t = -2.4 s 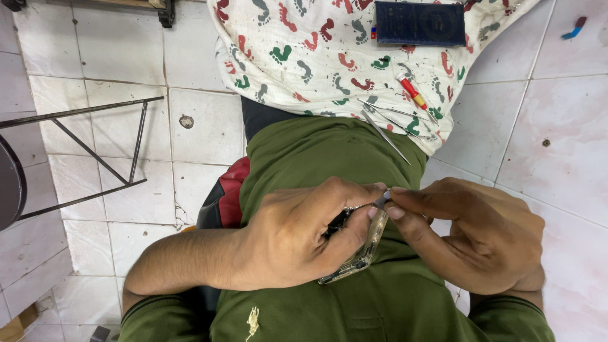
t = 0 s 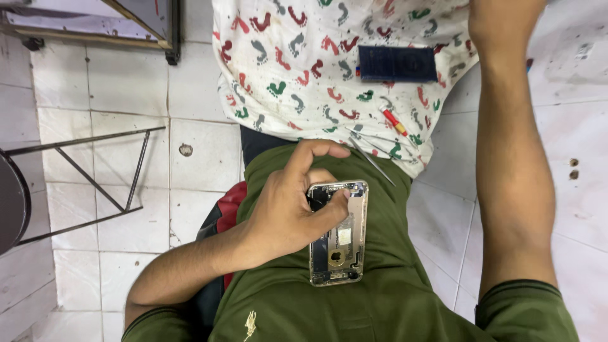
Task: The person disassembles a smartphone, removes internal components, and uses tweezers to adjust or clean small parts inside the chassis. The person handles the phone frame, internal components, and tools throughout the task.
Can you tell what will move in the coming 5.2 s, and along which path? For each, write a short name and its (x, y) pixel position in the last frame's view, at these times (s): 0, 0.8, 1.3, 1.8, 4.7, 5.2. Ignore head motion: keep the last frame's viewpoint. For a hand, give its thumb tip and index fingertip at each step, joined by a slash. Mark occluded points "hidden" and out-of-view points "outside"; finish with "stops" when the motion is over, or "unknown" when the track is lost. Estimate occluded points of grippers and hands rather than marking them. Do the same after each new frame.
open smartphone chassis: (337, 234) (334, 218) (334, 219) (341, 231) (334, 214) (333, 211)
left hand: (342, 199)/(340, 153) (338, 184)/(336, 145) (338, 192)/(338, 154) (345, 213)/(348, 179) (338, 195)/(343, 160) (335, 192)/(342, 157)

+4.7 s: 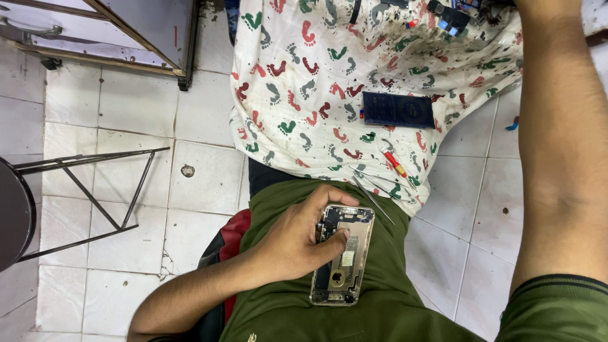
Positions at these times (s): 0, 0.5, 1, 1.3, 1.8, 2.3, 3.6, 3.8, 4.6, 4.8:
open smartphone chassis: (341, 256) (340, 253) (339, 253) (344, 259) (347, 272) (349, 276) (352, 278) (353, 278) (351, 276) (349, 271)
small flat metal blade: hidden hidden hidden (366, 227) (367, 234) (392, 230) (400, 262) (378, 273) (402, 236) (381, 263)
left hand: (346, 237)/(352, 203) (343, 234)/(351, 201) (345, 235)/(353, 201) (349, 244)/(358, 209) (353, 255)/(363, 219) (352, 261)/(360, 226) (360, 281)/(356, 266) (361, 286)/(355, 269) (361, 279)/(360, 266) (356, 273)/(353, 262)

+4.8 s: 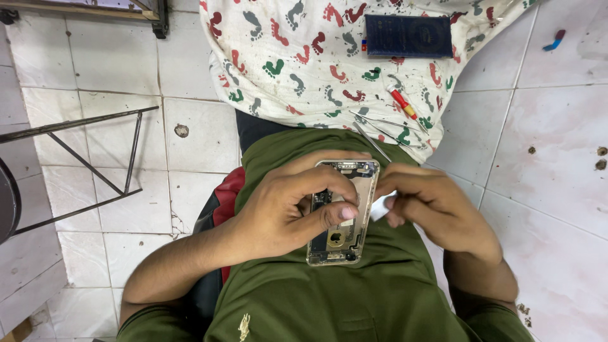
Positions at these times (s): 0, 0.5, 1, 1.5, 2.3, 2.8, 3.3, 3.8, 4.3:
small flat metal blade: (381, 206) (367, 217) (399, 179) (368, 177) (373, 187) (384, 170) (362, 177) (354, 182) (354, 191)
left hand: (348, 215)/(346, 204) (305, 156)/(311, 116) (343, 191)/(350, 156) (351, 191)/(357, 161) (356, 202)/(356, 177) (354, 198)/(357, 162) (345, 187)/(357, 149) (335, 195)/(356, 152) (335, 198)/(355, 152)
right hand: (404, 202)/(372, 196) (373, 219)/(346, 200) (408, 187)/(416, 166) (379, 192)/(388, 167) (393, 195)/(424, 171) (398, 175)/(419, 154) (379, 178)/(382, 167) (361, 192)/(367, 190) (360, 203)/(364, 200)

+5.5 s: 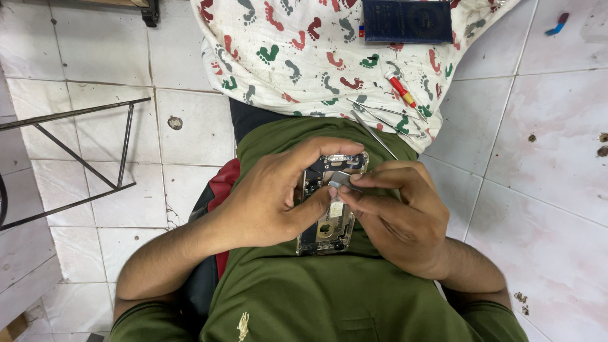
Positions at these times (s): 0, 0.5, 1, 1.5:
right hand: (344, 196)/(348, 192) (344, 199)/(351, 192) (349, 204)/(355, 195) (348, 211)/(348, 200)

